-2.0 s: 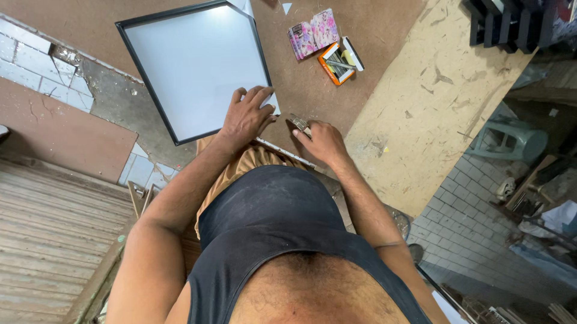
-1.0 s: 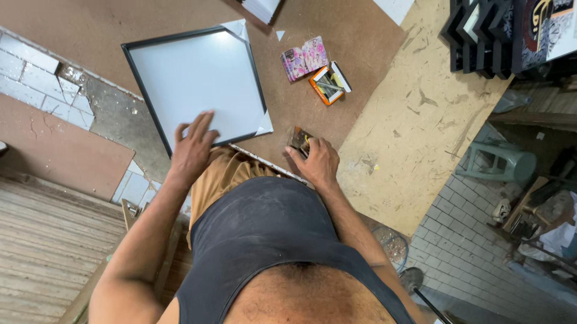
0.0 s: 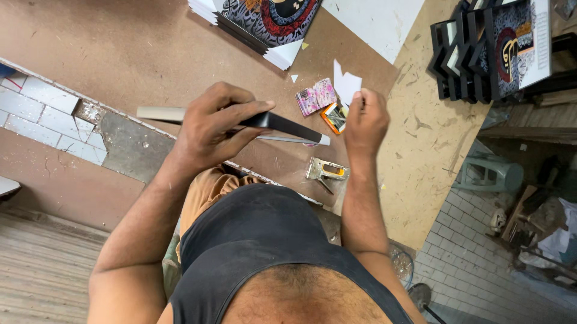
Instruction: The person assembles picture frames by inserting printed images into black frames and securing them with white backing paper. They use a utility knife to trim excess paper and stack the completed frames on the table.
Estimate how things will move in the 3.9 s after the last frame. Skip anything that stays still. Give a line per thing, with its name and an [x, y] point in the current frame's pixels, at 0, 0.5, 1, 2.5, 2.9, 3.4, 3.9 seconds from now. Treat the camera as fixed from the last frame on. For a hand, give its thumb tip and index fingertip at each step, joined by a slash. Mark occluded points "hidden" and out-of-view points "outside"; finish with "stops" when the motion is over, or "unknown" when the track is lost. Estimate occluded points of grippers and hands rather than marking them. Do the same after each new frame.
black picture frame with calligraphy print: [243, 124] [231, 120] [217, 113] [189, 117] [202, 124] [206, 127] [206, 123]
metal staple gun with yellow trim: [325, 171] [325, 171] [325, 171] [295, 163] [290, 155] [287, 157] [299, 159]
white paper corner protector: [346, 86] [295, 118] [286, 118] [255, 142] [268, 144] stops
left hand: [265, 134]/[269, 103] [285, 131]/[284, 87] [271, 128]/[265, 111] [258, 152]/[254, 147] [270, 156]/[263, 151] [275, 159]/[266, 154] [253, 168]/[244, 151]
right hand: [357, 95]/[358, 94] [310, 134]/[323, 125] [294, 134]/[306, 124] [298, 177]/[305, 164] [286, 162]/[301, 164] [280, 163]/[291, 162] [290, 163]/[305, 160]

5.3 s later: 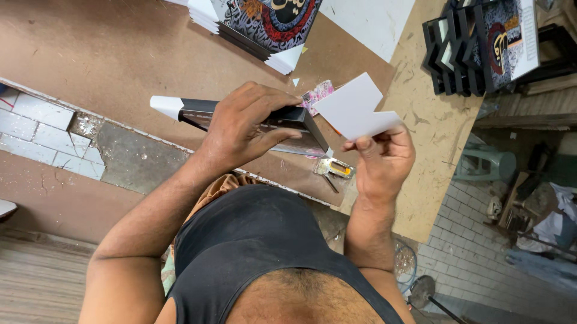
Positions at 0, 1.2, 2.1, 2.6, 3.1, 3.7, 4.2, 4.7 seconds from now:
black picture frame with calligraphy print: [243, 121] [277, 110] [242, 107] [227, 117] [231, 122] [234, 124] [269, 128] [320, 103]
metal staple gun with yellow trim: [333, 169] hidden [315, 154] [305, 159] [294, 158] [295, 157] [321, 163] [336, 166]
white paper corner protector: hidden hidden [268, 59] [258, 69] [263, 73] [256, 67] [281, 80] [348, 179]
white paper corner protector: [356, 110] [347, 106] [306, 131] [291, 137] [298, 142] [296, 145] [321, 130] [426, 62]
left hand: [297, 138]/[296, 98] [279, 141]/[281, 119] [277, 150]/[272, 144] [279, 157]/[275, 149] [283, 158]/[277, 153] [275, 165]/[273, 146] [228, 177]/[223, 164] [239, 112]/[236, 101]
right hand: [364, 139]/[370, 128] [300, 120]/[293, 124] [308, 172]/[318, 151] [300, 165]/[314, 165] [289, 166]/[303, 163] [289, 162]/[300, 159] [316, 163]/[326, 156] [355, 147]/[342, 132]

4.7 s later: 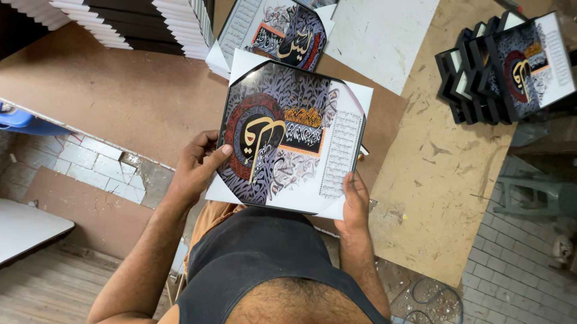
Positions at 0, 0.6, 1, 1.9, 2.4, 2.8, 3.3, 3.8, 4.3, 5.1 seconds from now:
black picture frame with calligraphy print: [288, 137] [305, 171] [330, 111] [312, 46] [316, 50] [325, 22] stops
metal staple gun with yellow trim: [343, 196] [364, 201] [380, 204] stops
black picture frame with calligraphy print: [532, 67] [532, 67] [532, 67] [532, 67] [532, 67] [532, 67] [532, 67] [532, 67] outside [215, 126]
white paper corner protector: [334, 210] [335, 112] [337, 42] outside outside outside outside outside outside hidden
white paper corner protector: [361, 95] [304, 127] [266, 149] [261, 85] [254, 81] [214, 31] stops
left hand: [229, 148]/[230, 138] [296, 178]/[303, 162] [274, 112]/[275, 110] [255, 93]/[250, 68] [251, 86]/[247, 69] [254, 97]/[244, 75] [254, 135]/[246, 113] [264, 161]/[251, 144] [264, 164]/[253, 157] [203, 96]/[196, 88]
right hand: [350, 176]/[339, 162] [344, 194]/[362, 179] [372, 168]/[364, 156] [322, 119]/[341, 110] [319, 125]/[334, 121] [313, 133]/[339, 117] [384, 159]/[403, 154] [540, 136]/[523, 135] [537, 122]/[523, 120] [315, 164]/[318, 152]

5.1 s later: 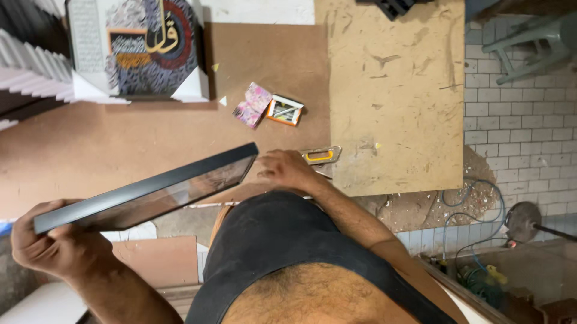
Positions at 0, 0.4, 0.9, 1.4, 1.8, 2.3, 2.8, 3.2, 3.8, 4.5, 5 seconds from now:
metal staple gun with yellow trim: [320, 157] [320, 157] [320, 157] [320, 157] [320, 157] [320, 157] [320, 157] [320, 157] [287, 166] [254, 188] [250, 191]
black picture frame with calligraphy print: [149, 191] [153, 227] [123, 255] [88, 273] [80, 277] [84, 307] [84, 315] [73, 297] [141, 211] [159, 212] [160, 210]
white paper corner protector: hidden hidden [250, 128] [210, 215] [162, 236] [170, 257] [187, 256] [151, 248] [213, 189] [229, 192] [231, 192]
left hand: [66, 222]/[65, 209] [124, 235]/[113, 218] [141, 243]/[126, 230] [157, 248]/[129, 230] [154, 247]/[117, 234] [158, 277]/[143, 271] [170, 290]/[142, 266] [156, 260]/[143, 244] [221, 197]/[215, 191] [236, 201]/[229, 198] [238, 202]/[231, 196]
right hand: [260, 176]/[259, 160] [239, 134]/[251, 121] [258, 130]/[263, 129] [223, 241]/[234, 218] [191, 234]/[190, 227] [194, 257]/[194, 235] [197, 226]/[197, 230] [204, 191]/[216, 188] [273, 189]/[276, 170] [249, 198]/[259, 187] [242, 200]/[256, 193]

